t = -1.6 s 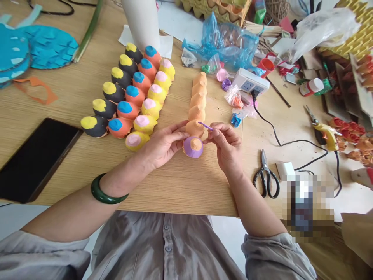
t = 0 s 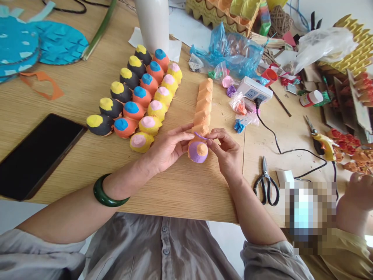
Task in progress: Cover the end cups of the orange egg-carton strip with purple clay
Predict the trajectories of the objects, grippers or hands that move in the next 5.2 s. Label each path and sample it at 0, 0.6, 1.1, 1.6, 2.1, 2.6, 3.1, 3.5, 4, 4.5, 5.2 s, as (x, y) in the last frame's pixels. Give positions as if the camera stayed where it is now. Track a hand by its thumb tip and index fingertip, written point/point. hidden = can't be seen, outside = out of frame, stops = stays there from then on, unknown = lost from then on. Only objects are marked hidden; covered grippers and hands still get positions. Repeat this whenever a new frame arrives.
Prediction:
orange egg-carton strip: (202, 119) (202, 118) (201, 119) (201, 119) (201, 119) (198, 120) (198, 120) (198, 122) (199, 123) (200, 124) (213, 126)
purple clay strip: (202, 138) (201, 138) (199, 138) (202, 139) (203, 139) (203, 140) (202, 140) (201, 140) (202, 142) (203, 140) (210, 152)
left hand: (196, 135)/(200, 125) (197, 130)/(200, 125) (195, 130)/(200, 126) (198, 131)/(201, 128) (200, 133)/(203, 128) (201, 138)/(200, 135) (199, 137)/(202, 133) (197, 138)/(200, 133) (198, 140)/(204, 134) (199, 139)/(204, 133) (207, 149)/(210, 128)
right hand: (205, 139)/(207, 139) (204, 141)/(206, 140) (202, 142)/(204, 142) (203, 141)/(205, 141) (205, 141)/(207, 140) (204, 142)/(207, 140) (206, 141)/(207, 138) (207, 140)/(207, 138) (208, 139)/(209, 138) (215, 134)/(209, 136) (219, 132)/(206, 139)

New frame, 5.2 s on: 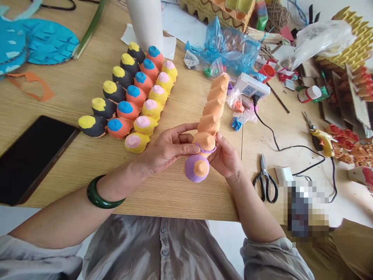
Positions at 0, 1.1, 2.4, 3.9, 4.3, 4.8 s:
orange egg-carton strip: (209, 124) (207, 126) (212, 126) (215, 126) (211, 117) (211, 118)
purple clay strip: (206, 151) (207, 158) (205, 147) (200, 145) (199, 137) (200, 140)
left hand: (202, 148)/(206, 126) (202, 149)/(209, 137) (205, 146)/(203, 126) (201, 146)/(208, 135) (199, 139)/(206, 128) (199, 141)/(205, 125)
right hand: (215, 131)/(203, 137) (214, 136)/(207, 140) (211, 131)/(210, 139) (214, 126)/(210, 139) (213, 139)/(209, 132) (208, 142)/(204, 140)

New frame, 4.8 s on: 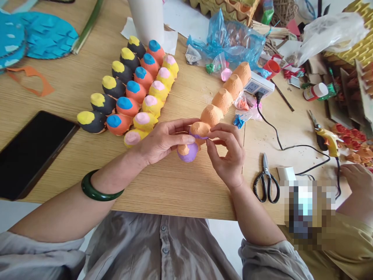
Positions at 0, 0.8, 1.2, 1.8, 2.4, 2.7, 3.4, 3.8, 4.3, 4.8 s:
orange egg-carton strip: (212, 115) (212, 115) (213, 117) (217, 121) (215, 127) stops
purple clay strip: (200, 138) (201, 134) (202, 134) (202, 140) (203, 146) (204, 146) (203, 145) (202, 145) (201, 145) (197, 148)
left hand: (199, 138)/(206, 122) (198, 137)/(205, 128) (198, 138)/(205, 129) (199, 142)/(209, 128) (205, 150)/(209, 139) (208, 146)/(207, 142) (209, 149)/(210, 143) (206, 144)/(209, 148) stops
right hand: (209, 140)/(205, 137) (215, 136)/(209, 130) (214, 137)/(208, 135) (223, 123)/(215, 131) (208, 130)/(211, 142) (206, 132)/(212, 145) (204, 135)/(212, 149) (205, 134)/(212, 148) (204, 135)/(212, 149) (201, 141)/(206, 152)

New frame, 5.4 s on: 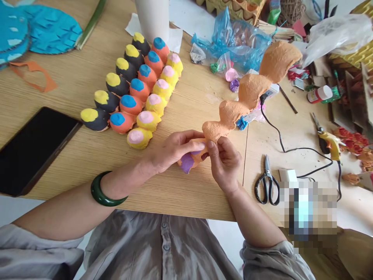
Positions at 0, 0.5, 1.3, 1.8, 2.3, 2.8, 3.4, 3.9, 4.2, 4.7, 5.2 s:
purple clay strip: (196, 152) (196, 148) (196, 151) (195, 153) (198, 147) (203, 143) (207, 144) (208, 145) (206, 145) (208, 146) (213, 153)
left hand: (207, 143)/(210, 145) (203, 137)/(201, 146) (206, 139)/(207, 141) (208, 142)/(205, 149) (206, 136)/(206, 147) (210, 146)/(210, 145) (212, 155)/(216, 142) (205, 154)/(220, 136) (209, 154)/(215, 138) (208, 154)/(215, 139) (210, 153)/(213, 131)
right hand: (208, 142)/(207, 151) (206, 142)/(205, 149) (207, 144)/(205, 150) (204, 147)/(203, 153) (208, 141)/(206, 146) (209, 136)/(207, 141) (214, 131)/(210, 138) (218, 131)/(214, 138) (214, 133)/(211, 139) (214, 131)/(213, 140) (224, 130)/(219, 139)

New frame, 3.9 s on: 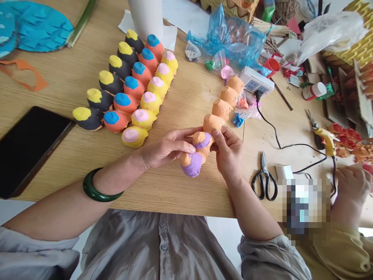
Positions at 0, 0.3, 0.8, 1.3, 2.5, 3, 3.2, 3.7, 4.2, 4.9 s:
orange egg-carton strip: (214, 123) (210, 126) (207, 127) (212, 121) (216, 123) (213, 123) (212, 123) (213, 124) (206, 123) (206, 125)
purple clay strip: (203, 142) (202, 142) (204, 143) (209, 150) (202, 160) (201, 153) (199, 150) (199, 156) (199, 148) (204, 151)
left hand: (200, 150)/(215, 133) (205, 150)/(211, 136) (203, 150)/(211, 136) (205, 150)/(209, 128) (207, 160)/(208, 136) (206, 156)/(210, 133) (208, 158)/(208, 131) (207, 149)/(212, 136) (207, 155)/(209, 131) (205, 154)/(210, 136)
right hand: (213, 127)/(210, 135) (209, 129)/(207, 136) (209, 128)/(209, 137) (218, 126)/(215, 136) (214, 140)/(206, 132) (213, 135)/(206, 131) (212, 134)/(206, 130) (212, 139)/(207, 132) (207, 131)/(203, 130) (209, 130)/(204, 132)

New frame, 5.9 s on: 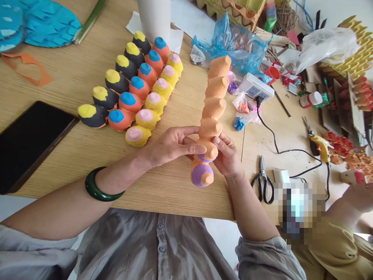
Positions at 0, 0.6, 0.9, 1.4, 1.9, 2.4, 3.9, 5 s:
orange egg-carton strip: (211, 128) (212, 127) (215, 127) (215, 130) (216, 128) (215, 129) (210, 121) (203, 123)
purple clay strip: (205, 158) (207, 156) (208, 151) (206, 148) (207, 144) (203, 145) (198, 145) (196, 143)
left hand: (211, 149)/(217, 137) (209, 151)/(218, 137) (206, 148)/(215, 127) (207, 155)/(209, 132) (208, 150)/(208, 150) (210, 153)/(208, 144) (201, 128)/(197, 128) (189, 128)/(194, 128)
right hand: (214, 136)/(207, 133) (215, 134)/(209, 134) (215, 129)/(211, 132) (207, 133)/(210, 141) (216, 131)/(209, 145) (212, 137)/(203, 150) (213, 130)/(203, 135) (218, 133)/(210, 129)

